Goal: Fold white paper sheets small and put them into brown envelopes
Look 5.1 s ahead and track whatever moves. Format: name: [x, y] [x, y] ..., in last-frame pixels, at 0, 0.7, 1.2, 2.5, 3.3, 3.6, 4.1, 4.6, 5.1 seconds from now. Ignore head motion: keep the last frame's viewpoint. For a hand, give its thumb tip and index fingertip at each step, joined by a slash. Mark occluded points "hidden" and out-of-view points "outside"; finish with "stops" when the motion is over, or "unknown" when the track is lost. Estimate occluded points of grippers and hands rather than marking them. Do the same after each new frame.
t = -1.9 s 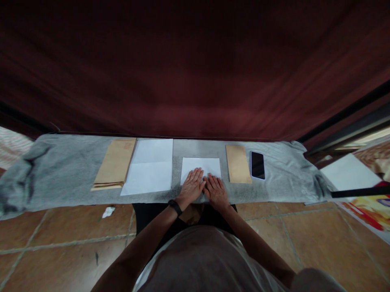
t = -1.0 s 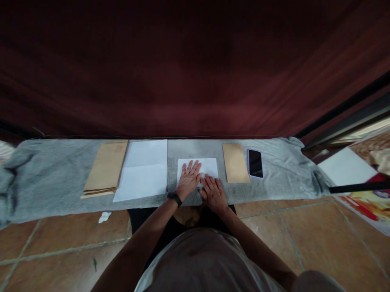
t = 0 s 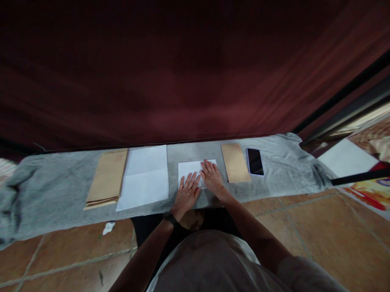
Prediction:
folded white paper sheet: [198, 174] [197, 175] [198, 177] [194, 183] [193, 177] stops
left hand: [198, 189]/[200, 178] [183, 174]/[179, 166] [184, 168]/[182, 168] [181, 205]/[187, 199] [180, 179]/[179, 181] [180, 179]/[178, 180] [181, 178]/[178, 178] [200, 185]/[198, 174] [193, 186]/[188, 175]
right hand: [202, 173]/[201, 164] [206, 172]/[208, 162] [205, 197]/[204, 185] [212, 197]/[206, 194] [206, 174]/[207, 173] [206, 173]/[207, 172] [195, 184]/[193, 173] [198, 185]/[194, 174] [200, 178]/[201, 167]

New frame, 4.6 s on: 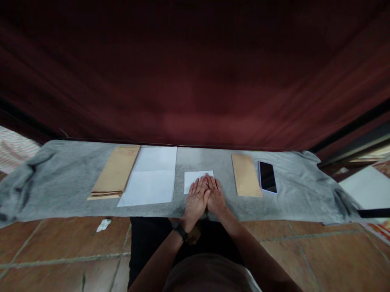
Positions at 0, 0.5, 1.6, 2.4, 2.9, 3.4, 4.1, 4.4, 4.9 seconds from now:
folded white paper sheet: [199, 181] [199, 180] [199, 182] [200, 180] [199, 181] [199, 180] [209, 168] [208, 178] [204, 181]
left hand: [207, 192]/[206, 180] [199, 191]/[196, 179] [199, 181]/[194, 171] [198, 199]/[201, 187] [199, 199]/[197, 185] [189, 195]/[194, 186] [193, 180]/[181, 168] [198, 186]/[189, 175] [191, 183]/[187, 165]
right hand: [204, 192]/[202, 179] [208, 184]/[210, 173] [207, 185]/[207, 174] [196, 193]/[196, 181] [208, 193]/[211, 179] [203, 194]/[202, 183] [210, 175]/[205, 175] [212, 182]/[208, 184] [209, 189]/[207, 181]

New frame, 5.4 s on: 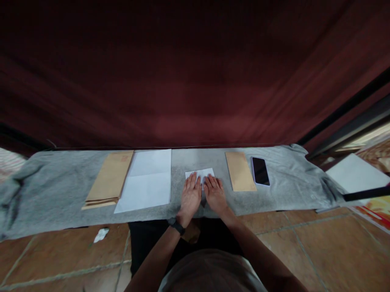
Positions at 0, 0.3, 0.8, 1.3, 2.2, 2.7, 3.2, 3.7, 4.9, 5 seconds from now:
left hand: [197, 187]/[198, 176] [198, 190]/[197, 179] [202, 185]/[200, 174] [195, 186]/[191, 175] [197, 198]/[193, 185] [197, 203]/[192, 189] [197, 201]/[193, 187] [194, 197]/[191, 185] stops
right hand: [205, 187]/[204, 178] [201, 182]/[199, 174] [206, 182]/[205, 172] [205, 182]/[206, 172] [197, 186]/[196, 175] [199, 185]/[199, 174] [212, 180]/[212, 170] [216, 183]/[214, 176] [213, 188]/[212, 180] [212, 187]/[210, 179]

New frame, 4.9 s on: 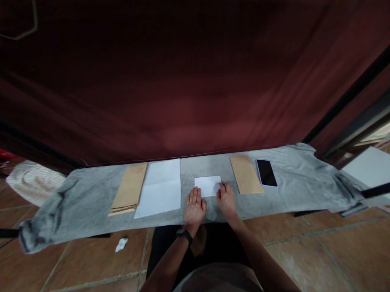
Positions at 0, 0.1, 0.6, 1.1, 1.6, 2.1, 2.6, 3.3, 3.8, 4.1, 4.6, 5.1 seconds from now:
left hand: [201, 201]/[199, 190] [201, 201]/[199, 190] [201, 201]/[200, 191] [209, 189]/[205, 179] [204, 191]/[199, 181] [207, 189]/[206, 180] [205, 192]/[205, 181] [208, 188]/[206, 180] [207, 189]/[203, 180] [204, 193]/[202, 183] [204, 203]/[198, 191] [210, 189]/[207, 179]
right hand: [220, 191]/[218, 184] [218, 191]/[216, 183] [207, 189]/[207, 180] [213, 190]/[209, 180] [209, 190]/[208, 181] [214, 192]/[214, 181] [209, 188]/[208, 180] [210, 191]/[208, 181] [214, 188]/[213, 178] [211, 193]/[209, 183] [213, 191]/[213, 181] [216, 190]/[214, 181]

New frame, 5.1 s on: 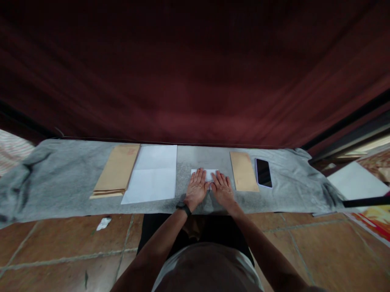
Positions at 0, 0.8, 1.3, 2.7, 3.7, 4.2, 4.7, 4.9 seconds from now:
left hand: [208, 183]/[206, 172] [208, 185]/[207, 174] [204, 188]/[204, 176] [202, 183]/[198, 172] [199, 199]/[198, 186] [206, 193]/[203, 180] [203, 191]/[202, 179] [205, 185]/[203, 175]
right hand: [213, 184]/[212, 174] [212, 185]/[210, 174] [208, 183]/[208, 173] [209, 182]/[209, 172] [207, 193]/[206, 182] [211, 193]/[208, 183] [207, 184]/[205, 174] [207, 185]/[206, 174]

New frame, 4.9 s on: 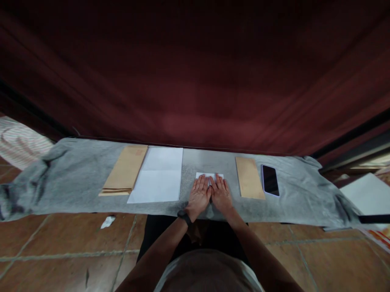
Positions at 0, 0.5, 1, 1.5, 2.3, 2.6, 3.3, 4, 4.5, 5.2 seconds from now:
brown envelope: [126, 168] [126, 168] [126, 168] [126, 168] [126, 168] [126, 168] [126, 168] [126, 168] [125, 167] [158, 176]
left hand: [209, 190]/[208, 179] [205, 189]/[201, 177] [205, 191]/[203, 179] [204, 193]/[204, 182] [199, 177]/[198, 180] [199, 173]/[198, 176] [196, 180]/[196, 170] [199, 196]/[197, 184] [128, 181]/[111, 177] [168, 191]/[162, 191]
right hand: [212, 189]/[210, 178] [211, 189]/[211, 179] [211, 189]/[211, 179] [210, 192]/[208, 182] [222, 179]/[219, 177] [221, 175]/[220, 168] [209, 186]/[209, 176] stops

